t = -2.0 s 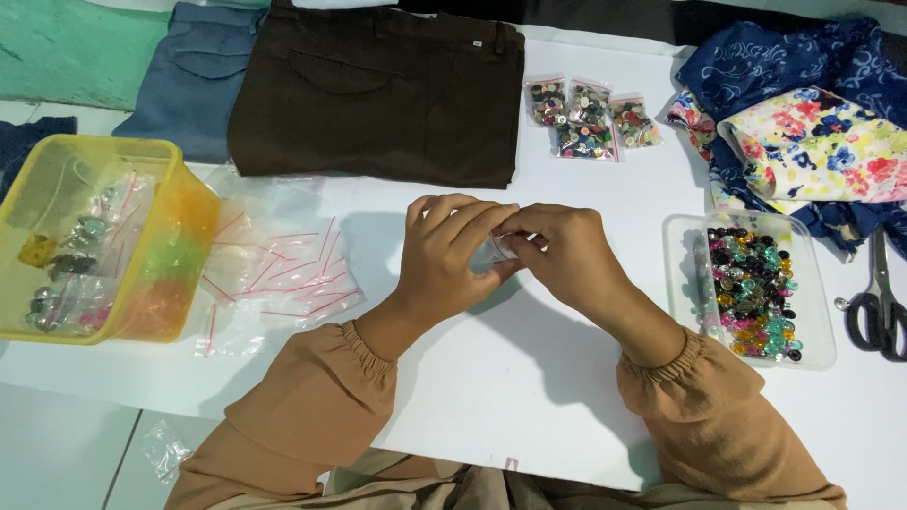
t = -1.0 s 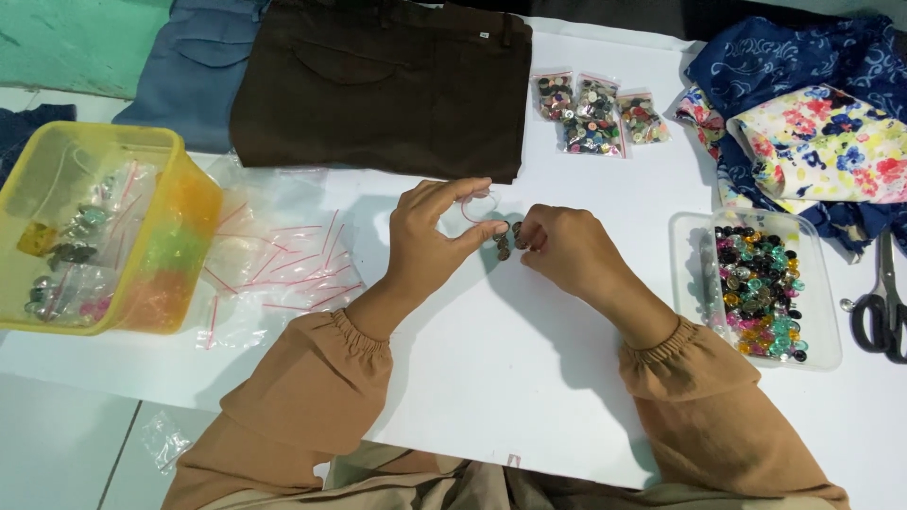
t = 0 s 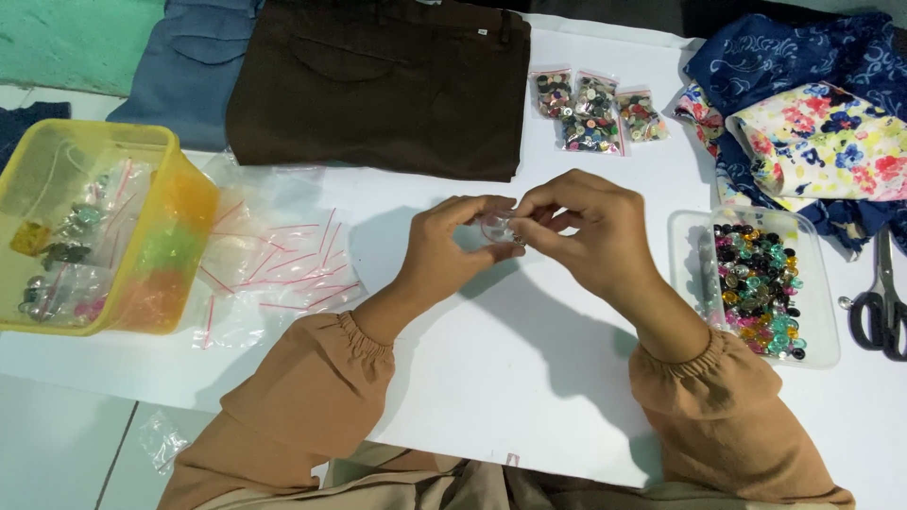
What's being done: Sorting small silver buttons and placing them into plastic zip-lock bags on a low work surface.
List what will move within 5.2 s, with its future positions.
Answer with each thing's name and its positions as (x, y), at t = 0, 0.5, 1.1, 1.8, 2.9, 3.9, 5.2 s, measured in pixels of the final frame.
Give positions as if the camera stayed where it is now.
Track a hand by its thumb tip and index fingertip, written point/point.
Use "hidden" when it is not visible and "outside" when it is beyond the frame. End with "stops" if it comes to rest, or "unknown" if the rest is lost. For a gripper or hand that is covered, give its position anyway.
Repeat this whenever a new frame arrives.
small clear zip-lock bag: (493, 228) (486, 217) (488, 220) (486, 223) (466, 207) (484, 217) (475, 210)
left hand: (522, 247)/(510, 206) (513, 236)/(500, 190) (513, 240)/(505, 196) (517, 240)/(501, 202) (497, 211)/(484, 180) (512, 224)/(498, 193) (508, 226)/(488, 177)
right hand: (516, 222)/(520, 211) (524, 201)/(528, 188) (523, 247)/(519, 234) (503, 210)/(499, 199) (507, 245)/(499, 231) (510, 199)/(513, 180) (523, 213)/(514, 202)

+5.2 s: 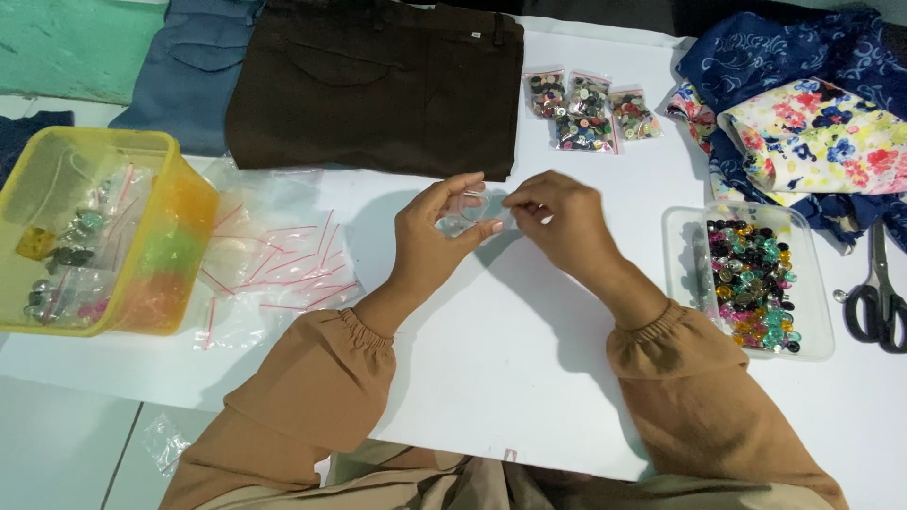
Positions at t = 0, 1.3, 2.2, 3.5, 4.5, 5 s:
small clear zip-lock bag: (469, 210) (489, 242) (241, 318) hidden hidden hidden
left hand: (502, 225)/(481, 177) (491, 204)/(491, 216) (262, 341)/(245, 331) (55, 196)/(74, 200) (691, 272)/(700, 260) (704, 283)/(700, 274)
right hand: (518, 213)/(508, 201) (507, 217)/(506, 192) (236, 290)/(225, 259) (131, 161)/(116, 168) (778, 266)/(774, 249) (735, 306)/(733, 286)

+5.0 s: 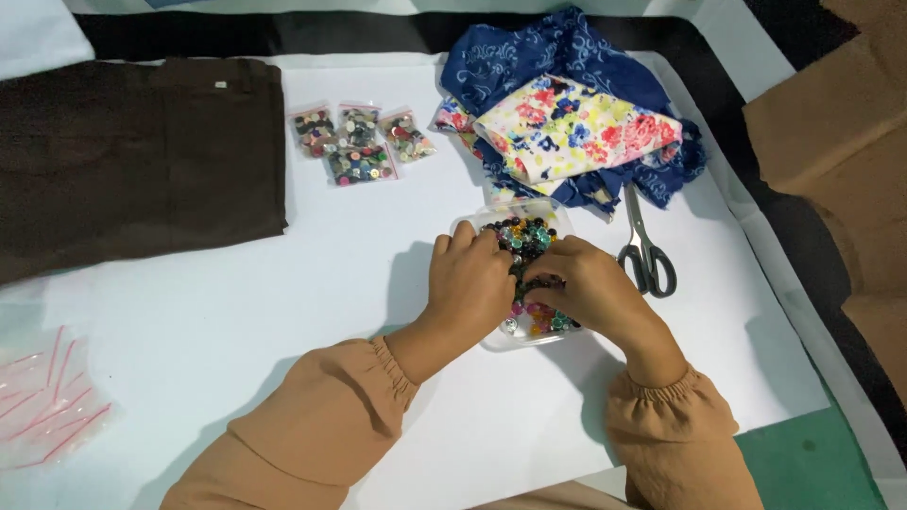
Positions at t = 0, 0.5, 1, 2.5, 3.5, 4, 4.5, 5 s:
small dark metal button: hidden hidden (476, 271) hidden (309, 287) stops
left hand: (506, 279)/(502, 271) (508, 277)/(506, 277) (466, 280)/(461, 278) (301, 269)/(293, 272) (513, 270)/(520, 260) (507, 263)/(523, 258) (512, 261)/(525, 250) (356, 284)/(359, 270)
right hand: (532, 295)/(526, 276) (540, 271)/(531, 260) (508, 262)/(500, 258) (335, 301)/(316, 295) (548, 284)/(545, 266) (546, 282)/(544, 274) (549, 270)/(542, 265) (423, 303)/(416, 304)

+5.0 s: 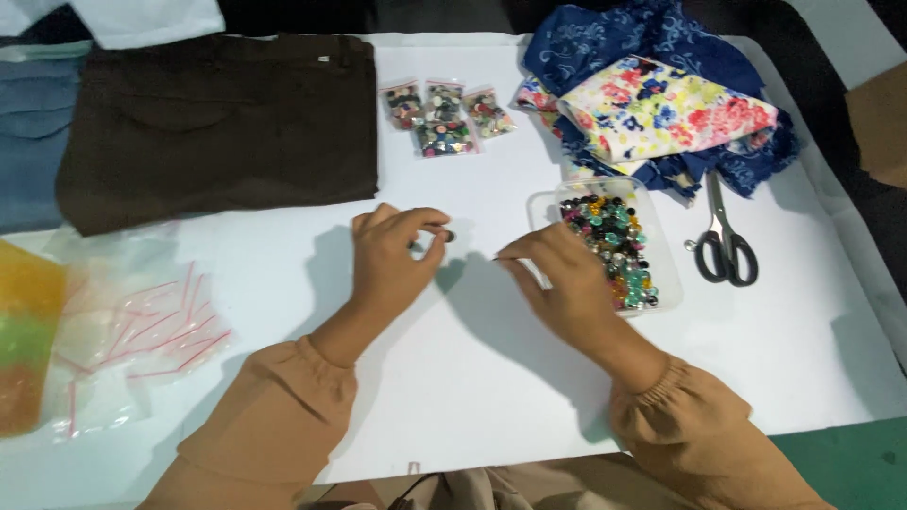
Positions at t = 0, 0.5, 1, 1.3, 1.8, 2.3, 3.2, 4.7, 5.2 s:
small dark metal button: (448, 235) (393, 238) stops
small dark metal button: (496, 259) (404, 239) stops
left hand: (440, 238)/(446, 223) (379, 250)/(381, 235) (377, 240)/(378, 229) (383, 236)/(387, 220) (535, 273)/(542, 264) (576, 254)/(587, 250) (583, 247)/(597, 236) (583, 282)/(583, 264) (573, 245)/(582, 239)
right hand: (506, 256)/(502, 255) (413, 245)/(412, 241) (416, 247)/(413, 241) (423, 251)/(417, 242) (601, 227)/(596, 221) (614, 250)/(610, 234) (617, 249)/(616, 239) stops

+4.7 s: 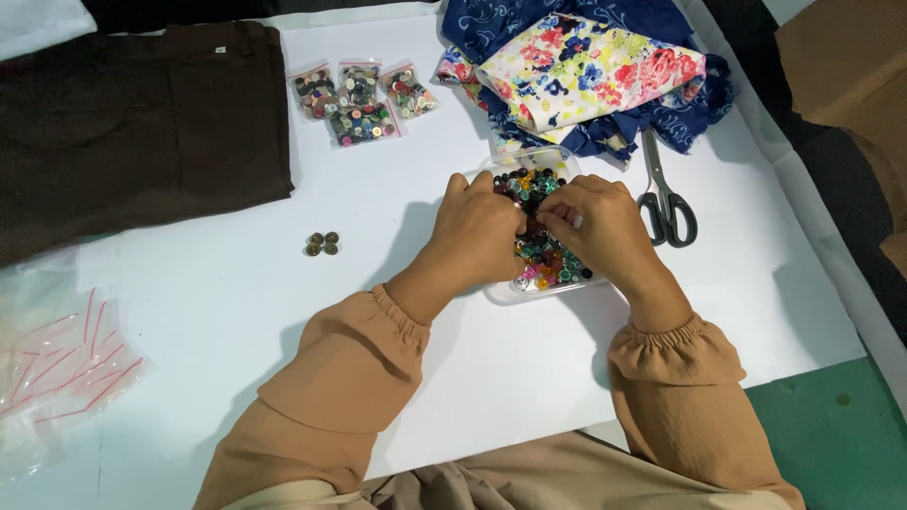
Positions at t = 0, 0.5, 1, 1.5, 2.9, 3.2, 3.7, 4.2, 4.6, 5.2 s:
left hand: (514, 261)/(514, 242) (504, 223)/(511, 216) (522, 237)/(519, 234) (523, 251)/(522, 245) (297, 256)/(294, 256) (300, 261)/(298, 260) (293, 255)/(288, 244) (371, 256)/(381, 254) (503, 222)/(511, 217) (501, 223)/(502, 226)
right hand: (546, 217)/(541, 211) (546, 216)/(542, 210) (547, 217)/(544, 209) (545, 218)/(542, 210) (390, 272)/(393, 276) (327, 248)/(327, 248) (335, 238)/(326, 231) (550, 151)/(534, 133) (544, 200)/(529, 197) (542, 207)/(535, 201)

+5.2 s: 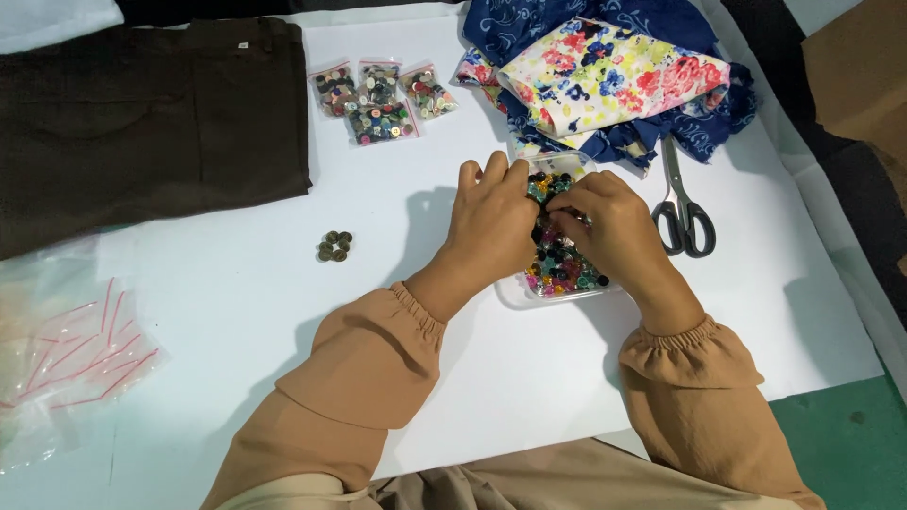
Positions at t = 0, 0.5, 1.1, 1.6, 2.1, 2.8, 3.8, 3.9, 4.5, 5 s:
left hand: (518, 227)/(519, 231) (518, 237)/(522, 240) (534, 224)/(530, 224) (527, 205)/(530, 206) (472, 223)/(474, 216) (310, 267)/(311, 261) (234, 290)/(226, 271) (164, 312)/(146, 296) (60, 344)/(30, 317) (69, 343)/(45, 328)
right hand: (559, 213)/(553, 207) (557, 224)/(549, 215) (559, 243)/(553, 232) (554, 229)/(552, 221) (552, 219)/(547, 204) (348, 266)/(341, 257) (319, 274)/(308, 271) (273, 311)/(265, 311) (102, 314)/(45, 304) (75, 309)/(82, 310)

